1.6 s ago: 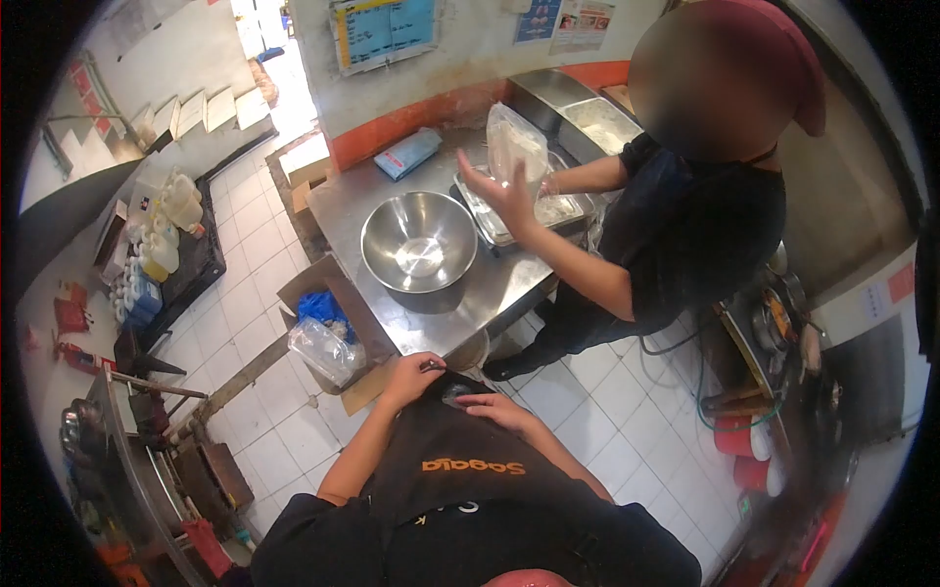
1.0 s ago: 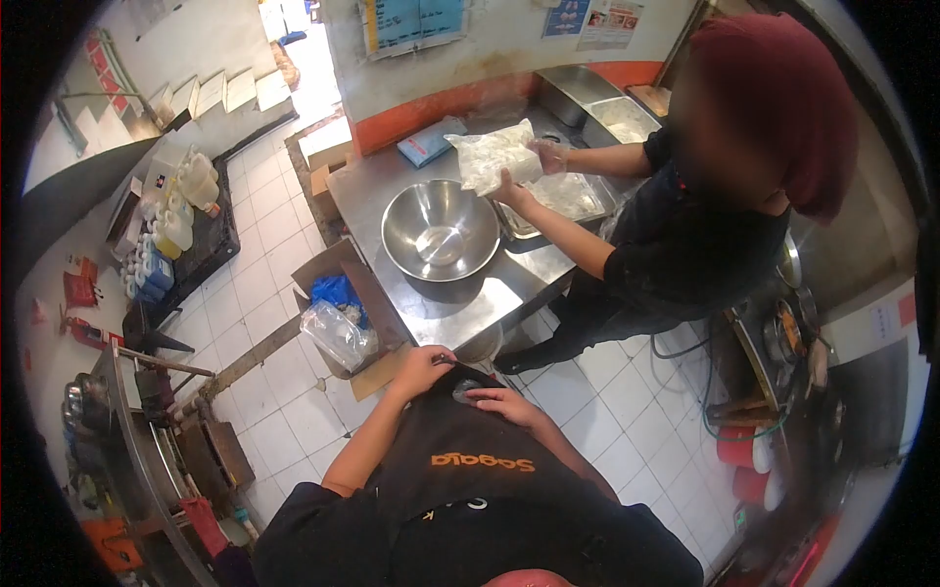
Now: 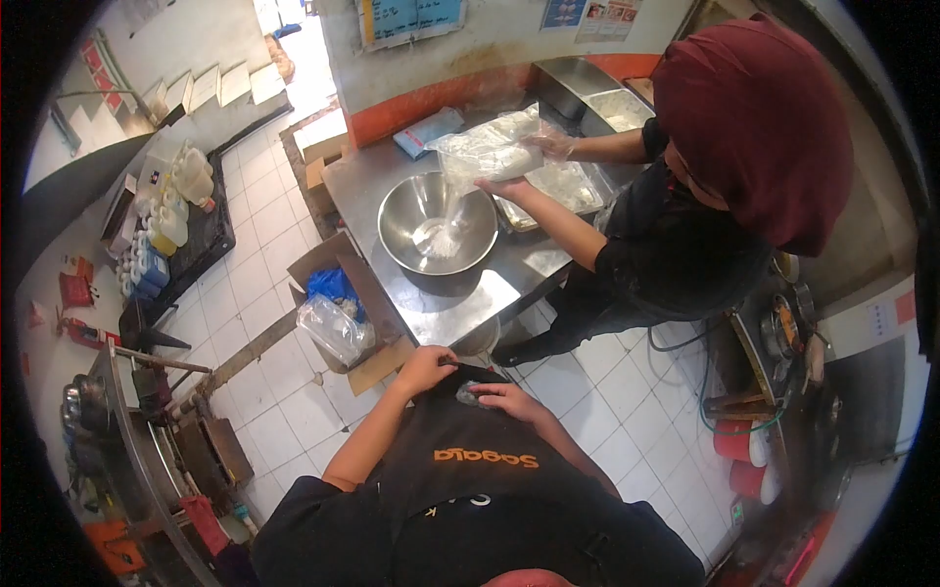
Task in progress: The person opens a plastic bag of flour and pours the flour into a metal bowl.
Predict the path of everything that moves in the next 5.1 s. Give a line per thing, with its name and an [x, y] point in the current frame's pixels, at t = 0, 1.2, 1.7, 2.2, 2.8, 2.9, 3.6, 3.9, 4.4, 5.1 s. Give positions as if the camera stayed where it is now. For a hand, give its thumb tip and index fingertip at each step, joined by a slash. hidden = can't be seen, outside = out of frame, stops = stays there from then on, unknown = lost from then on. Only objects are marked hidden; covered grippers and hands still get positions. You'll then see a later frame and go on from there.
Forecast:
left hand: [454, 368]/[454, 360] [457, 367]/[457, 359] [461, 372]/[461, 363] [470, 370]/[472, 363] [473, 369]/[477, 363] [472, 368]/[476, 362] [469, 367]/[471, 360] [464, 370]/[465, 362] [423, 248]/[413, 233] [437, 163]/[417, 135]

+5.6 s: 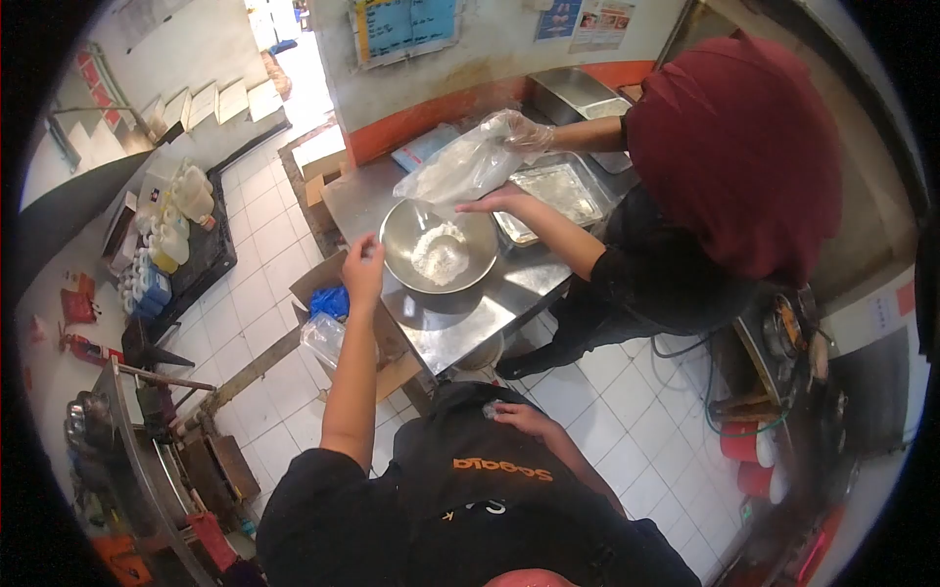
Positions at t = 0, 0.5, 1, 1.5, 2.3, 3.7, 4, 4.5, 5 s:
left hand: [382, 247]/[373, 236] [412, 240]/[375, 210] [449, 205]/[441, 181] [449, 206]/[442, 184] [444, 192]/[439, 180] [443, 183]/[442, 172] [426, 178]/[430, 172] [423, 172]/[428, 164] [419, 168]/[426, 161]

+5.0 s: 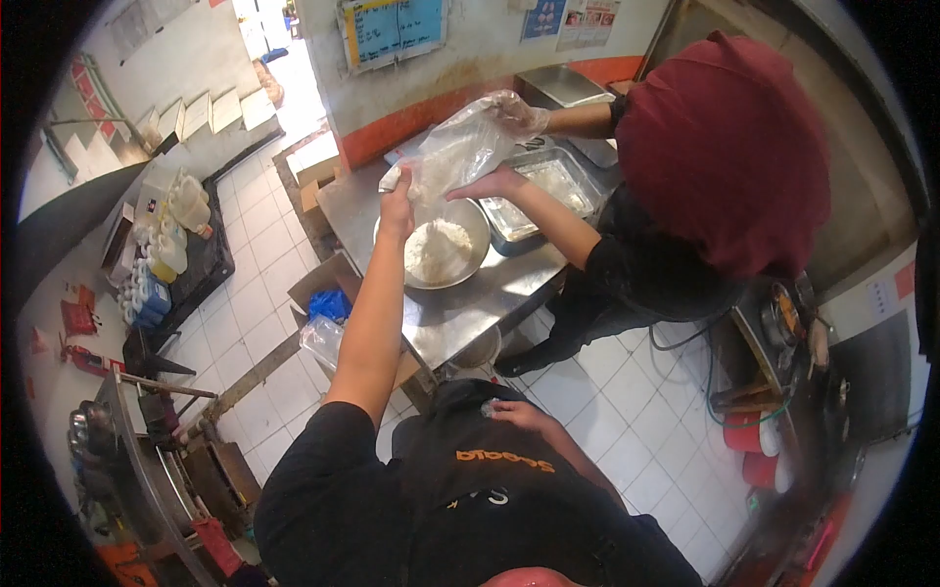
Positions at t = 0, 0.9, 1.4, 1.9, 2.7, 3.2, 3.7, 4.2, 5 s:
left hand: [407, 168]/[414, 162] [402, 159]/[410, 161] [400, 154]/[403, 161] [396, 152]/[400, 161] [380, 167]/[384, 169] [386, 160]/[385, 161] [391, 158]/[393, 161] [383, 166]/[390, 170] [383, 164]/[389, 169]

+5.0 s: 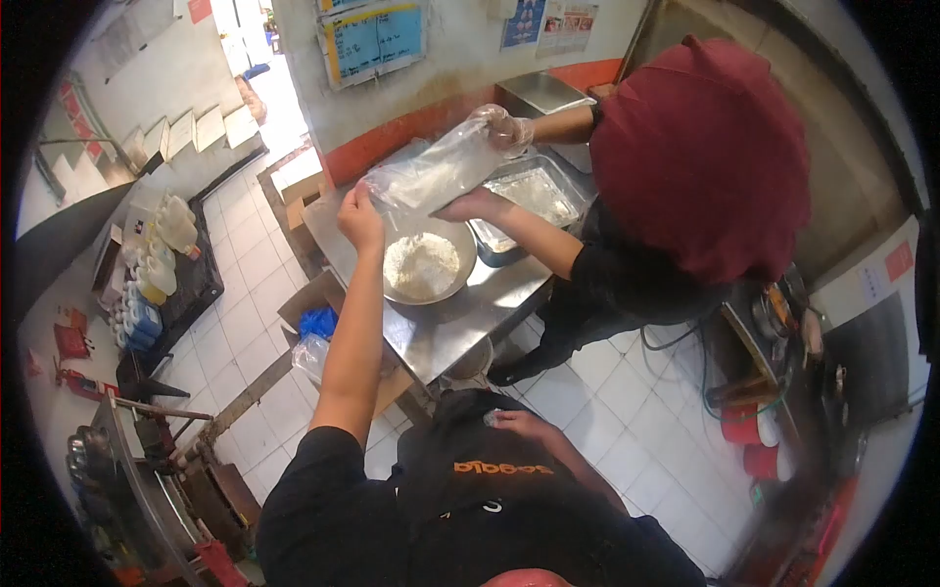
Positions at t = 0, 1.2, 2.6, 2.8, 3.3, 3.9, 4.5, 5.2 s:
left hand: [365, 183]/[372, 188] [365, 177]/[371, 183] [426, 204]/[418, 187] [424, 199]/[416, 186] [428, 196]/[418, 182] [408, 197]/[404, 195] [408, 194]/[405, 187] [406, 191]/[403, 186]
right hand: [494, 425]/[492, 416] [494, 423]/[492, 414] [497, 423]/[495, 413] [498, 423]/[495, 415] [497, 422]/[493, 415] [458, 255]/[453, 242] [464, 298]/[458, 284] [538, 381]/[532, 374]

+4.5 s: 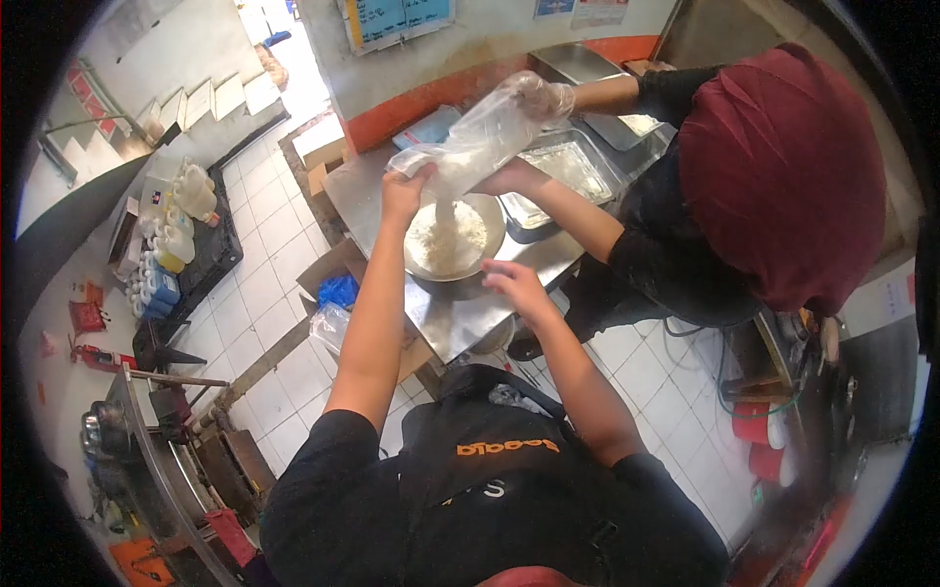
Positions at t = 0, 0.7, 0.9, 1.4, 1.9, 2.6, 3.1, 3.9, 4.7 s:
clear plastic flour bag: [473, 142] [512, 150] [517, 151] [512, 151] [520, 139] [518, 134] [529, 146] [595, 121] [595, 121]
left hand: [435, 167]/[432, 159] [433, 164]/[429, 158] [432, 163]/[427, 156] [429, 162]/[423, 159] [426, 158]/[420, 155] [426, 153]/[422, 152] [431, 148]/[420, 156] [373, 232]/[375, 225] [373, 320]/[373, 312]
right hand: [491, 280]/[485, 264] [560, 367]/[554, 359] [555, 364]/[549, 356] [551, 366]/[546, 359] [551, 368]/[545, 361] [551, 369]/[545, 363] [547, 373]/[541, 367] [542, 381]/[536, 375] [529, 378]/[522, 374]

